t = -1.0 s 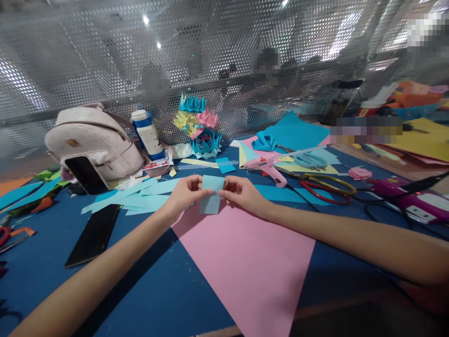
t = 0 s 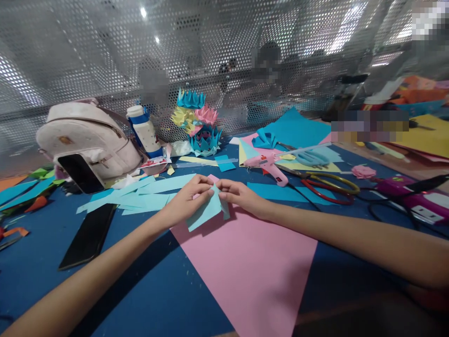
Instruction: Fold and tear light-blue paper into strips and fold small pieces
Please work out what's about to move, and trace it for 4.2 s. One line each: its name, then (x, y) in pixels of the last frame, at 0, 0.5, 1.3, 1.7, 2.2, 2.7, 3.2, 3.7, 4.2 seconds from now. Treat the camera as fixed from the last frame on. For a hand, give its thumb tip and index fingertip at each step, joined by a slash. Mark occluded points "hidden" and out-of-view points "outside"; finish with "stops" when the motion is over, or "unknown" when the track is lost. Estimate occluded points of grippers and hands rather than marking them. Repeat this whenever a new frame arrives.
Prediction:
light-blue paper strip: (210, 208) (211, 223) (217, 230) (217, 230) (214, 225) stops
left hand: (214, 189)/(215, 201) (213, 219)/(204, 219) (211, 219)/(206, 228) (210, 218)/(207, 227) (211, 211)/(207, 216) (211, 212)/(210, 213) stops
right hand: (217, 195)/(216, 196) (215, 212)/(223, 216) (215, 219)/(218, 226) (215, 219)/(219, 227) (214, 212)/(215, 215) stops

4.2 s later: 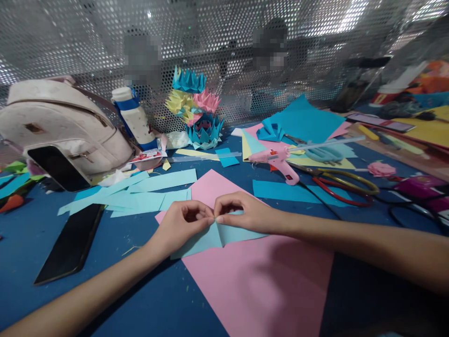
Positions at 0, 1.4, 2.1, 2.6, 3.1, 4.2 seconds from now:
light-blue paper strip: (219, 235) (219, 236) (219, 209) (220, 239) (216, 233) (215, 234)
left hand: (215, 219)/(214, 221) (216, 222)/(211, 233) (224, 222)/(218, 242) (213, 225)/(214, 218) (212, 218)/(215, 218) (212, 223)/(208, 226)
right hand: (218, 221)/(220, 224) (216, 222)/(218, 223) (216, 200)/(219, 200) (216, 226)/(221, 229) (216, 221)/(218, 224) (218, 222)/(219, 222)

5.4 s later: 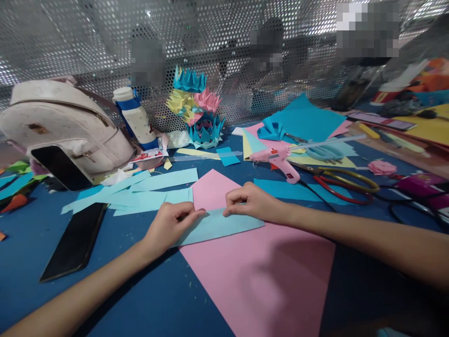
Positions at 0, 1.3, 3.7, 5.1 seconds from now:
light-blue paper strip: (217, 226) (208, 221) (213, 212) (214, 212)
left hand: (203, 210)/(184, 225) (208, 212)/(206, 207) (200, 218)/(199, 210) (200, 208)/(193, 196)
right hand: (220, 215)/(236, 215) (219, 218)/(210, 212) (215, 217)/(215, 204) (218, 211)/(216, 200)

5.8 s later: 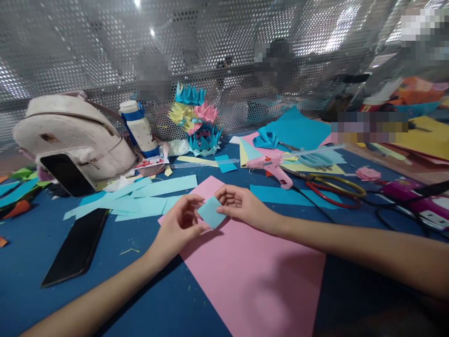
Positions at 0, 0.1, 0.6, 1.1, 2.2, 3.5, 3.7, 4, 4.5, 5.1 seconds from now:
light-blue paper strip: (211, 213) (210, 214) (209, 217) (209, 218) (212, 222) (204, 214) (203, 213) (203, 210) (210, 222) (209, 223)
left hand: (211, 221)/(204, 202) (215, 223)/(206, 208) (211, 217)/(201, 217) (210, 217)/(200, 220) (209, 220)/(200, 226) (202, 210)/(194, 217) (201, 209)/(193, 216) (200, 208)/(192, 215) (209, 219)/(200, 221) (208, 218)/(198, 211)
right hand: (216, 210)/(216, 202) (214, 212)/(215, 203) (214, 221)/(213, 208) (212, 221)/(218, 215) (216, 210)/(222, 215) (214, 216)/(219, 218) (215, 215)/(218, 218) (214, 216)/(217, 217) (212, 215)/(225, 221) (218, 206)/(211, 206)

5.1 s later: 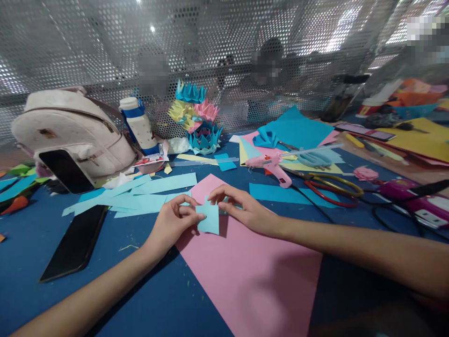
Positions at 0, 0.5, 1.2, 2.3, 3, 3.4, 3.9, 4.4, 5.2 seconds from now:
light-blue paper strip: (208, 219) (216, 233) (211, 220) (211, 217) (212, 218) (213, 220) (211, 216) (207, 212) (217, 224)
left hand: (208, 214)/(197, 208) (209, 212)/(195, 215) (207, 209)/(201, 207) (211, 222)/(205, 221) (208, 213)/(205, 223) (208, 215)/(205, 228) (206, 212)/(205, 226) (203, 208)/(200, 223) (210, 220)/(206, 233)
right hand: (217, 203)/(210, 203) (217, 229)/(226, 234) (218, 215)/(220, 209) (214, 220)/(213, 208) (215, 216)/(217, 208) (215, 207)/(223, 211) (211, 210)/(229, 218) (211, 213)/(229, 218) (215, 211)/(227, 226)

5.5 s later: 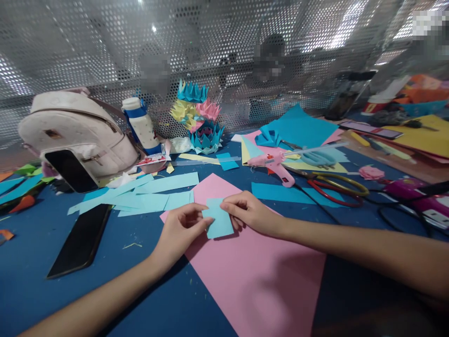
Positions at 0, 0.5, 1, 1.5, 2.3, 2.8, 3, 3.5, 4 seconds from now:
light-blue paper strip: (218, 222) (212, 225) (217, 227) (217, 229) (219, 231) (214, 223) (214, 219) (213, 217) (212, 212)
left hand: (214, 220)/(211, 217) (211, 214)/(198, 217) (212, 218)/(210, 214) (214, 217)/(214, 219) (216, 220)/(213, 224) (213, 216)/(208, 218) (211, 217)/(205, 222) (211, 217)/(207, 219) (210, 211)/(200, 218)
right hand: (217, 206)/(231, 225) (219, 211)/(216, 215) (216, 217)/(216, 219) (216, 221)/(217, 222) (216, 221)/(220, 223) (215, 219)/(217, 217) (215, 214)/(225, 215) (215, 211)/(225, 213) (217, 210)/(229, 208)

